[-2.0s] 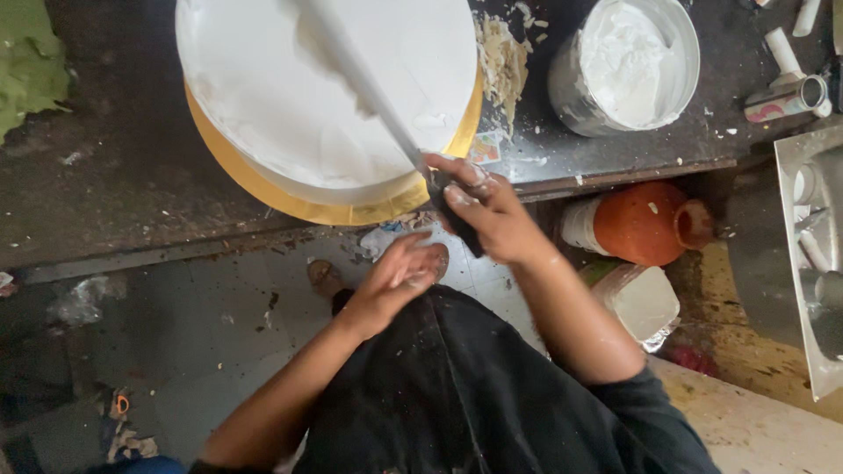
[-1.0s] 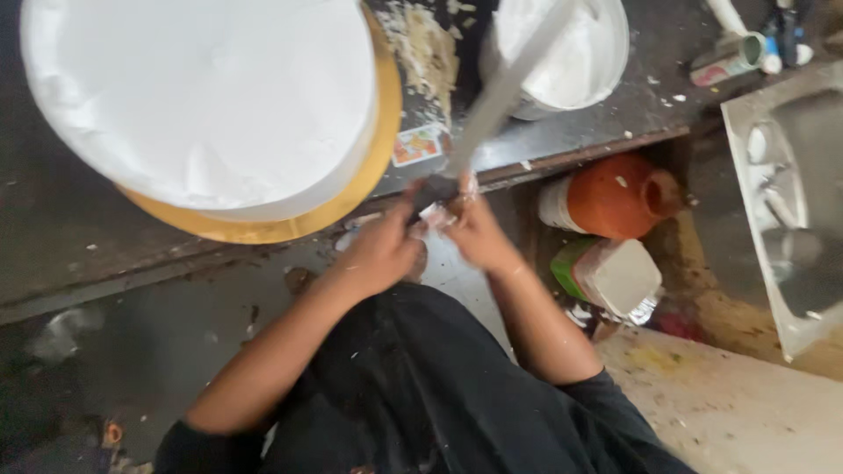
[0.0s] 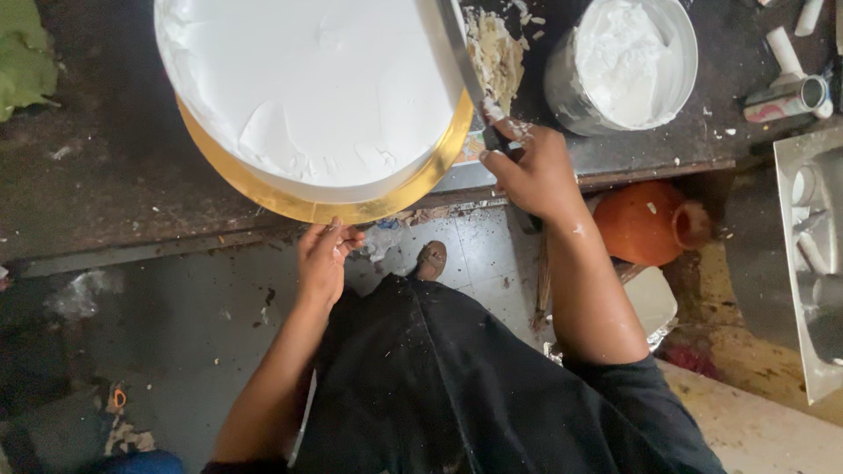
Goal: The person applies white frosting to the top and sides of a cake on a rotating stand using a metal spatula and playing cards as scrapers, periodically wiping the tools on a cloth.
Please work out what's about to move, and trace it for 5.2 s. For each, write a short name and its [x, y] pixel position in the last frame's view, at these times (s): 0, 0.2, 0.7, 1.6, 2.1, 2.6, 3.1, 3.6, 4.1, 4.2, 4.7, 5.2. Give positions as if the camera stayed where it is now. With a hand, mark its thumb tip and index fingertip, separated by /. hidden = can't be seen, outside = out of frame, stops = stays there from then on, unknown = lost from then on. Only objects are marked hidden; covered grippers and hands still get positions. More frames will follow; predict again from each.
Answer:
long metal spatula with black handle: [472, 82] [427, 100] [646, 242] [539, 75] [487, 74] [414, 104] [646, 241] [544, 136] [524, 74] [508, 70] [474, 78] [438, 118]
white frosted cake on gold board: [316, 76] [324, 73] [319, 72] [312, 70] [317, 85] [324, 86] [311, 93] [311, 93] [319, 90] [318, 91] [325, 94] [314, 94]
left hand: [336, 223]/[344, 219] [343, 227]/[357, 228] [515, 299]/[492, 284] [367, 209]/[376, 217] [305, 217]/[309, 208] [324, 227]/[330, 219] [504, 301]/[492, 280] [470, 246]/[466, 240] [345, 222]/[352, 218] [317, 221]/[324, 219] [283, 212]/[293, 207] [411, 269]/[420, 236]
right hand: [486, 155]/[488, 115] [467, 183]/[456, 154] [642, 180]/[637, 162] [535, 163]/[546, 130] [497, 147]/[502, 110] [458, 171]/[448, 134] [648, 171]/[643, 162] [547, 197]/[550, 158] [526, 145]/[536, 112] [515, 137]/[524, 96] [485, 139]/[485, 99] [435, 187]/[429, 171]

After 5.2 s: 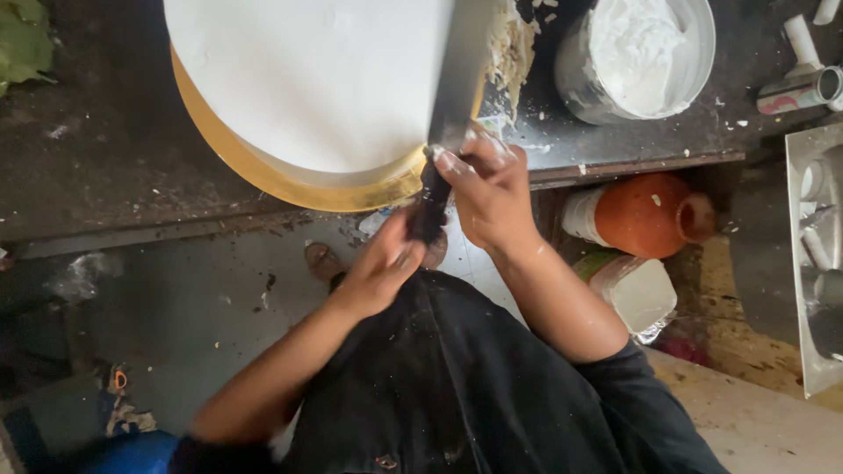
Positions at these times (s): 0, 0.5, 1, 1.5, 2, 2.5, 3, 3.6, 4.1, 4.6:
long metal spatula with black handle: [457, 90] [639, 142] [558, 52] [519, 29] [483, 47] [461, 97] [622, 191] [562, 65] [516, 30] [471, 48]
white frosted cake on gold board: [324, 61] [324, 61] [336, 52] [333, 48] [341, 55] [328, 55] [328, 55] [337, 47] [324, 48] [337, 51]
left hand: [421, 246]/[431, 214] [495, 239]/[468, 231] [406, 214]/[413, 191] [291, 188]/[296, 185] [294, 188]/[300, 185] [444, 271]/[448, 235] [474, 248]/[462, 247] [399, 191]/[409, 183] [281, 181]/[291, 174] [275, 170]/[287, 166]
right hand: [451, 161]/[446, 145] [746, 134]/[743, 128] [531, 155]/[562, 110] [522, 102]/[530, 58] [492, 114]/[497, 76] [463, 190]/[453, 167] [742, 146]/[745, 132] [545, 168]/[559, 138] [519, 95]/[525, 69] [483, 114]/[486, 89]

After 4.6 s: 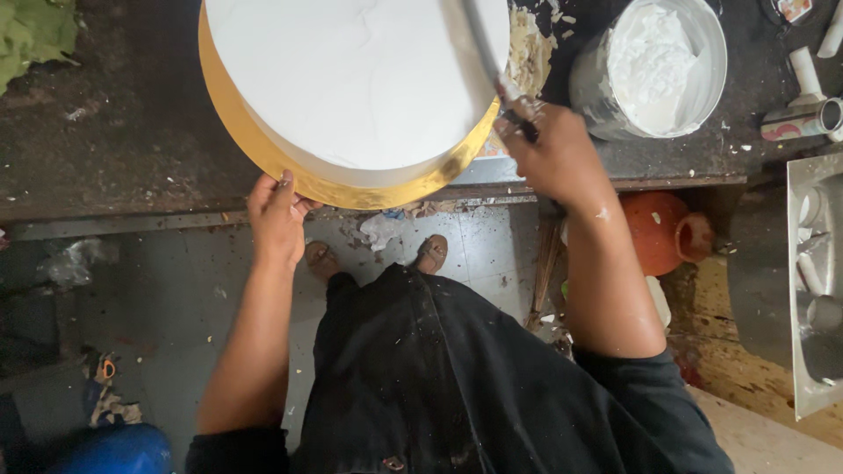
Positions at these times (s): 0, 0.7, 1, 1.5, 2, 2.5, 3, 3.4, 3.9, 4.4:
long metal spatula with black handle: [490, 63] [661, 257] [577, 156] [565, 65] [523, 56] [374, 133] [658, 231] [530, 124] [577, 67] [498, 55]
white frosted cake on gold board: [356, 59] [360, 48] [360, 48] [372, 33] [355, 50] [374, 47] [374, 47] [374, 47] [346, 53] [338, 61]
left hand: [286, 173]/[298, 169] [529, 291]/[511, 282] [467, 237]/[456, 236] [432, 212]/[444, 201] [323, 191]/[331, 191] [346, 211]/[358, 213] [501, 269]/[483, 254] [467, 230]/[462, 220] [372, 205]/[380, 195] [307, 191]/[313, 182]
right hand: [499, 127]/[502, 103] [635, 181]/[637, 162] [713, 140]/[727, 122] [539, 168]/[564, 117] [526, 131]/[532, 95] [454, 189]/[432, 159] [651, 163]/[640, 161] [584, 163]/[584, 156] [566, 160]/[577, 139] [508, 127]/[516, 87]

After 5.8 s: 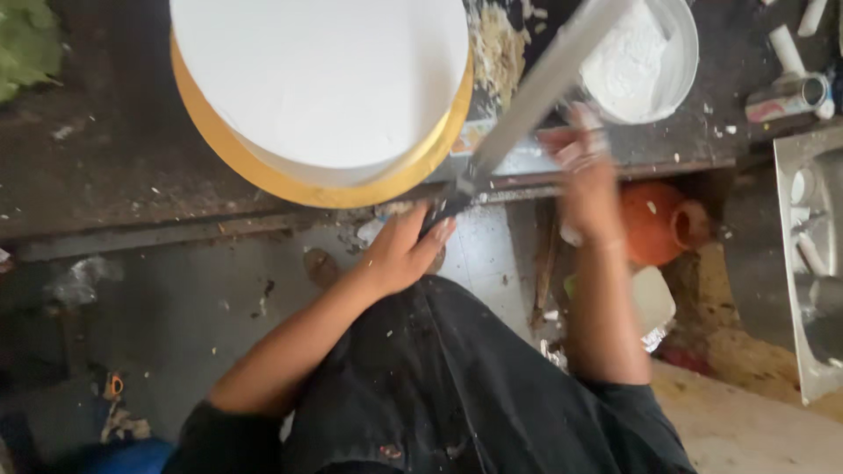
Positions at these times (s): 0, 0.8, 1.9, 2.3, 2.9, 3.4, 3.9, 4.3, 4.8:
long metal spatula with black handle: [520, 116] [495, 67] [575, 149] [520, 138] [515, 70] [478, 78] [396, 106] [611, 233] [493, 102]
white frosted cake on gold board: [321, 58] [326, 60] [310, 67] [310, 67] [319, 57] [321, 60] [304, 52] stops
left hand: [452, 231]/[443, 228] [230, 181]/[253, 154] [465, 231]/[473, 220] [434, 240]/[430, 237] [188, 176]/[237, 160] [248, 190]/[298, 173] [389, 249]/[409, 235] [469, 256]/[454, 251] [450, 225]/[448, 210]
right hand: [580, 140]/[573, 115] [503, 141]/[512, 114] [516, 170]/[517, 167] [619, 127]/[627, 109] [517, 161]/[526, 117] [487, 164]/[498, 150] [410, 189]/[397, 175] [611, 157]/[632, 138] [463, 191]/[499, 126]

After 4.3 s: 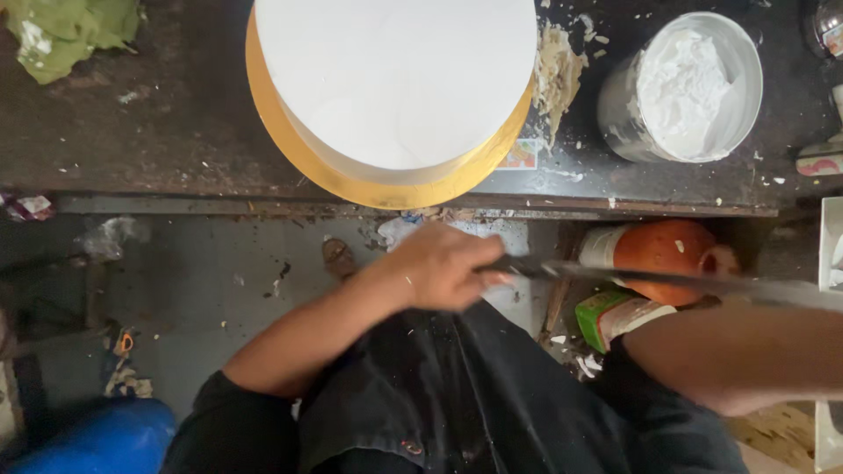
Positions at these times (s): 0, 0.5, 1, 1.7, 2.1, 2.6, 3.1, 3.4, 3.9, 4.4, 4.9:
long metal spatula with black handle: [659, 278] [555, 128] [570, 100] [358, 166] [637, 226] [552, 122] [587, 99] [566, 96] [492, 109] [495, 119] [575, 172]
white frosted cake on gold board: [394, 61] [394, 61] [393, 62] [366, 76] [366, 76] [366, 76] [389, 63] [399, 65] [399, 64] [389, 65] [389, 65]
left hand: [507, 277]/[491, 268] [491, 243]/[490, 227] [248, 156]/[319, 151] [344, 215]/[375, 210] [516, 276]/[505, 266] [484, 220]/[477, 219] [231, 149]/[305, 142] [232, 152]/[294, 139] [277, 165]/[329, 155] [455, 249]/[467, 241] [463, 247]/[450, 248]
right hand: [661, 199]/[686, 182] [509, 211]/[557, 153] [562, 182]/[573, 163] [452, 245]/[431, 213] [600, 187]/[593, 183] [555, 182]/[564, 142] [575, 179]/[593, 132] [559, 173]/[575, 132] [511, 187]/[517, 178] [480, 199]/[474, 192] [695, 182]/[702, 163]

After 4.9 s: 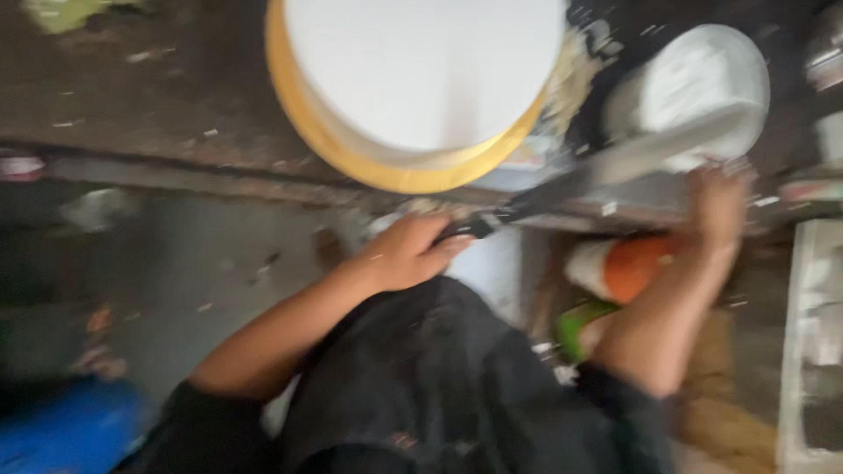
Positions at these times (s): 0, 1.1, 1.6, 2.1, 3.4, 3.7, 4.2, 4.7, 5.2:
long metal spatula with black handle: [586, 175] [576, 98] [521, 103] [480, 128] [605, 101] [584, 89] [537, 90] [418, 131] [618, 257]
left hand: [469, 240]/[453, 242] [276, 133]/[325, 135] [303, 145]/[344, 137] [454, 242]/[462, 245] [261, 134]/[328, 140] [268, 127]/[323, 129] [298, 143]/[335, 135] [386, 223]/[406, 221] [497, 273]/[478, 244]
right hand: [691, 200]/[697, 183] [563, 173]/[580, 130] [526, 180]/[532, 165] [479, 197]/[473, 187] [586, 183]/[603, 151] [570, 168]/[582, 144] [538, 163]/[548, 131] [461, 217]/[444, 192] [684, 207]/[682, 186]

